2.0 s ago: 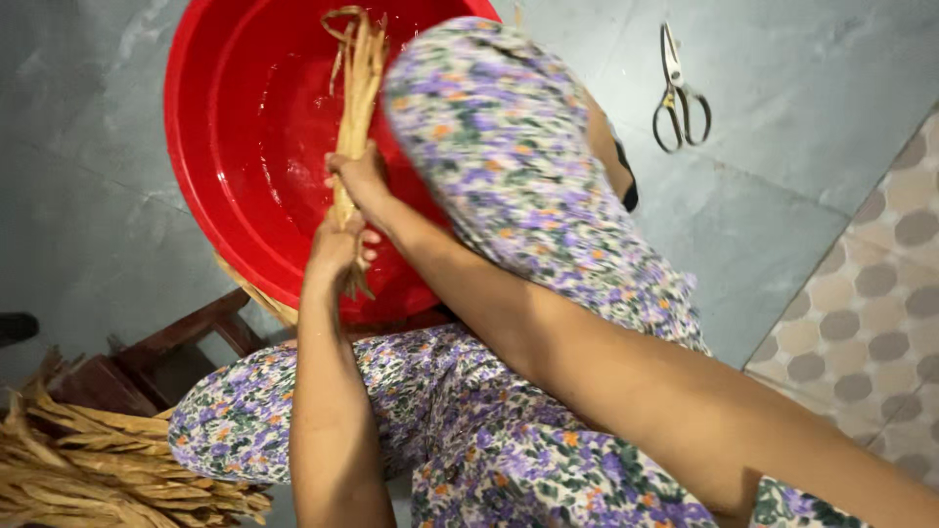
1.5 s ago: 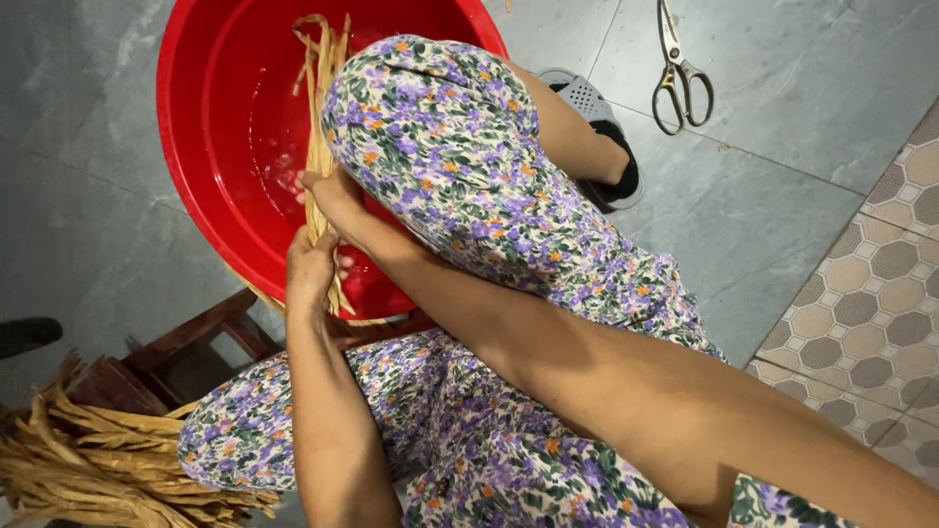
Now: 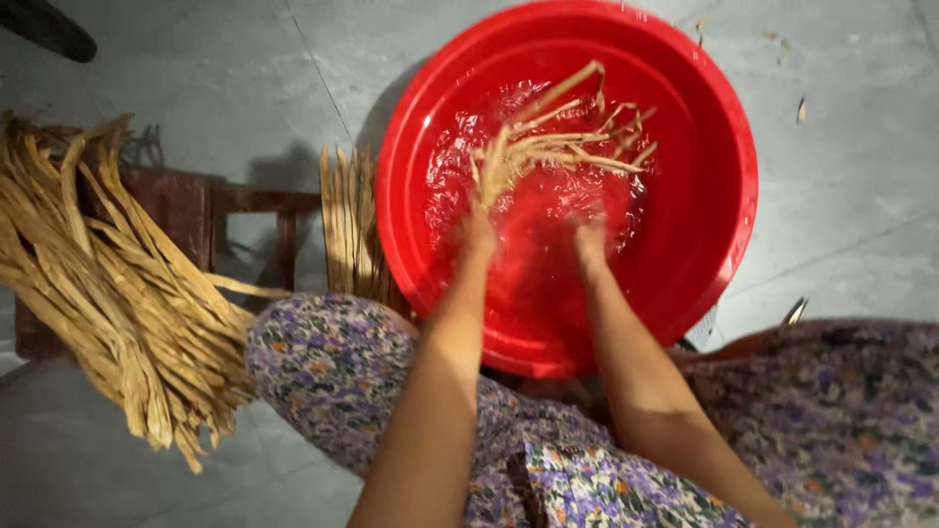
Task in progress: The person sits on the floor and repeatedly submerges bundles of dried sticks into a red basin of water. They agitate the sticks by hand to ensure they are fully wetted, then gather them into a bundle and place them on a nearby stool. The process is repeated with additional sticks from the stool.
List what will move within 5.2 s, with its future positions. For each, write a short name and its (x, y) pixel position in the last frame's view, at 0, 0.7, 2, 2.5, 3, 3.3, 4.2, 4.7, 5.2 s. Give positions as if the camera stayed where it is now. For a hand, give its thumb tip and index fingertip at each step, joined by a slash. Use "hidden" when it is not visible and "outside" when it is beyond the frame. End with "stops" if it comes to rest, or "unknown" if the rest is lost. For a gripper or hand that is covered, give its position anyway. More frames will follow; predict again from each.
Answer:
small bunch of dried sticks: (506, 164) (580, 162) (582, 110) hidden hidden hidden hidden hidden hidden
large bundle of dried sticks: (106, 282) (106, 282) (106, 282) (106, 282) (106, 282) (106, 282) (74, 253) (70, 257) outside
left hand: (485, 210)/(475, 190) (577, 212)/(568, 223) (677, 117)/(639, 103) unknown
right hand: (568, 201)/(597, 188) (564, 137)/(552, 125) (649, 112)/(592, 120) (579, 155)/(561, 152) (566, 169)/(544, 169) (497, 164)/(492, 162) (187, 222)/(231, 213) (163, 239)/(232, 215) outside

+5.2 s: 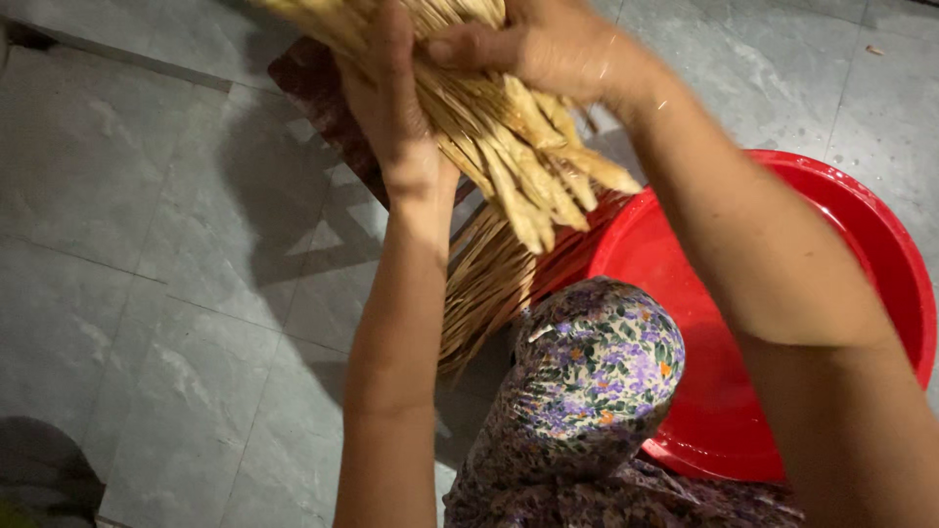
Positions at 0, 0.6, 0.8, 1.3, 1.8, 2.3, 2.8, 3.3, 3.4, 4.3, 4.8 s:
large bundle of dried sticks: (433, 59) (420, 100) (424, 94) (408, 93) (433, 105) (535, 138) outside (921, 292) (930, 284) (916, 274) (926, 274)
left hand: (403, 49)/(384, 2) (448, 106)/(461, 101) (468, 113)/(476, 106) (482, 150)/(506, 12) (472, 146)/(466, 52) (561, 174)/(553, 115) (898, 195)/(904, 92) (931, 311)/(937, 249) (922, 300)/(930, 253) (931, 281)/outside (938, 277)/outside
right hand: (437, 55)/(438, 26) (500, 162)/(484, 57) (509, 150)/(491, 59) (502, 124)/(498, 28) (506, 190)/(508, 168) (573, 141)/(564, 128) outside (932, 314)/outside outside outside outside

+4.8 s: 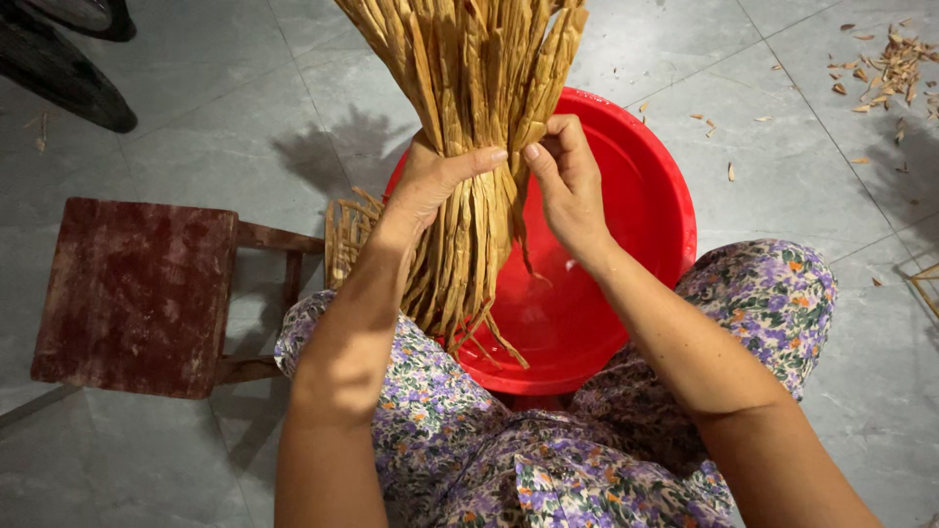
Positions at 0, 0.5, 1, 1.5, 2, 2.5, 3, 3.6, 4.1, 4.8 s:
large bundle of dried sticks: (475, 164) (483, 164) (487, 164) (488, 167) (495, 171) (496, 171) (496, 173) (495, 170) (480, 172) (528, 197)
single dried strand: hidden hidden hidden hidden (580, 119) (561, 149) (562, 141) (569, 143) (712, 108) (643, 139)
left hand: (496, 155)/(493, 121) (501, 156)/(504, 124) (512, 165)/(511, 127) (510, 165)/(521, 125) (517, 171)/(522, 127) (522, 170)/(522, 130) (515, 175)/(519, 137) (523, 166)/(522, 132) (507, 166)/(502, 128) (556, 197)/(557, 170)
right hand: (528, 148)/(529, 141) (543, 132)/(551, 116) (533, 137)/(550, 132) (549, 128)/(551, 119) (569, 115)/(585, 113) (549, 131)/(567, 135) (546, 152)/(551, 133) (548, 131)/(548, 128) (689, 115)/(693, 72) (577, 144)/(569, 119)

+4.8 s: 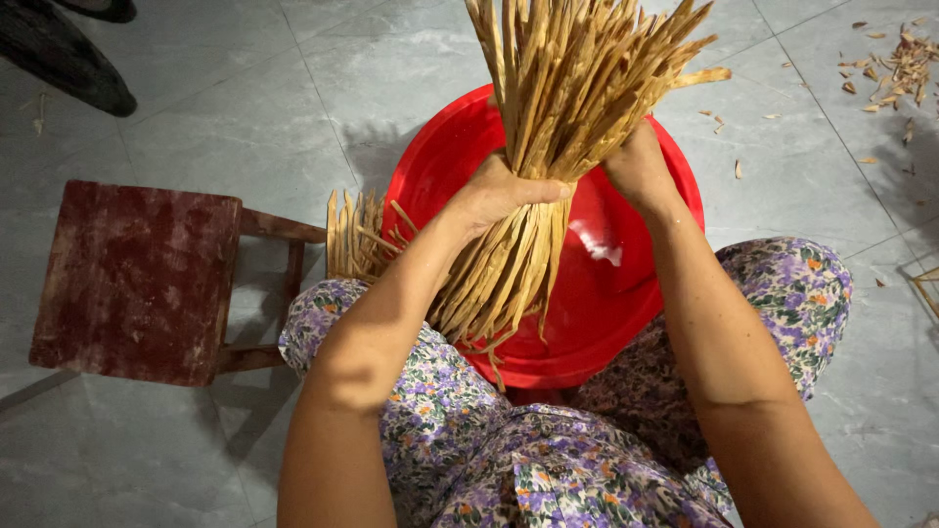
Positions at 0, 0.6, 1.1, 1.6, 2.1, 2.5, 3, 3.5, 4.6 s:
large bundle of dried sticks: (534, 191) (525, 197) (524, 196) (505, 194) (550, 221) (564, 232) (571, 230) (575, 227) (543, 216)
single dried strand: (650, 135) (598, 157) (534, 137) (539, 169) (570, 166) (574, 186) (585, 184) (581, 167) (578, 181)
left hand: (562, 191)/(563, 164) (550, 195)/(556, 160) (552, 193)/(550, 151) (544, 164)/(503, 121) (586, 208)/(570, 180) (597, 245)/(589, 214) (587, 202)/(567, 178) (583, 186)/(584, 167) (565, 189)/(575, 165)
right hand: (583, 138)/(576, 112) (587, 159)/(579, 149) (593, 151)/(583, 138) (585, 190)/(564, 178) (566, 178)/(566, 161) (566, 190)/(568, 185) (589, 151)/(577, 158) (579, 156)/(572, 151) (659, 133)/(645, 130)

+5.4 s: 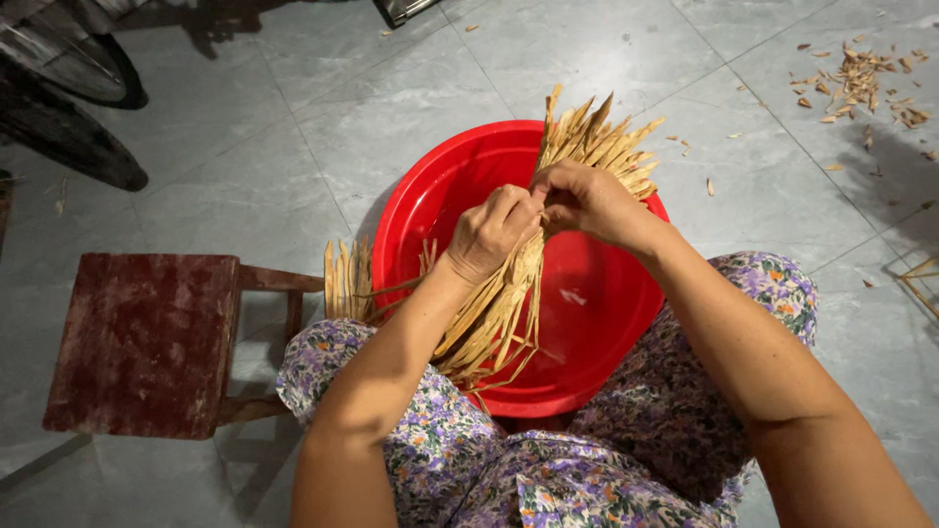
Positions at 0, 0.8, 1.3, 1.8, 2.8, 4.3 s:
large bundle of dried sticks: (525, 242) (518, 246) (519, 245) (520, 239) (502, 244) (508, 240)
single dried strand: (541, 210) (531, 201) (524, 202) (525, 201) (515, 215) (523, 224)
left hand: (534, 210)/(531, 206) (522, 200)/(518, 196) (521, 204)/(516, 203) (513, 203)/(511, 202) (467, 190)/(463, 216) (518, 225)/(521, 219)
right hand: (546, 218)/(539, 200) (543, 204)/(541, 190) (541, 199)/(541, 184) (552, 203)/(560, 181) (573, 220)/(581, 216) (564, 237)/(547, 235)

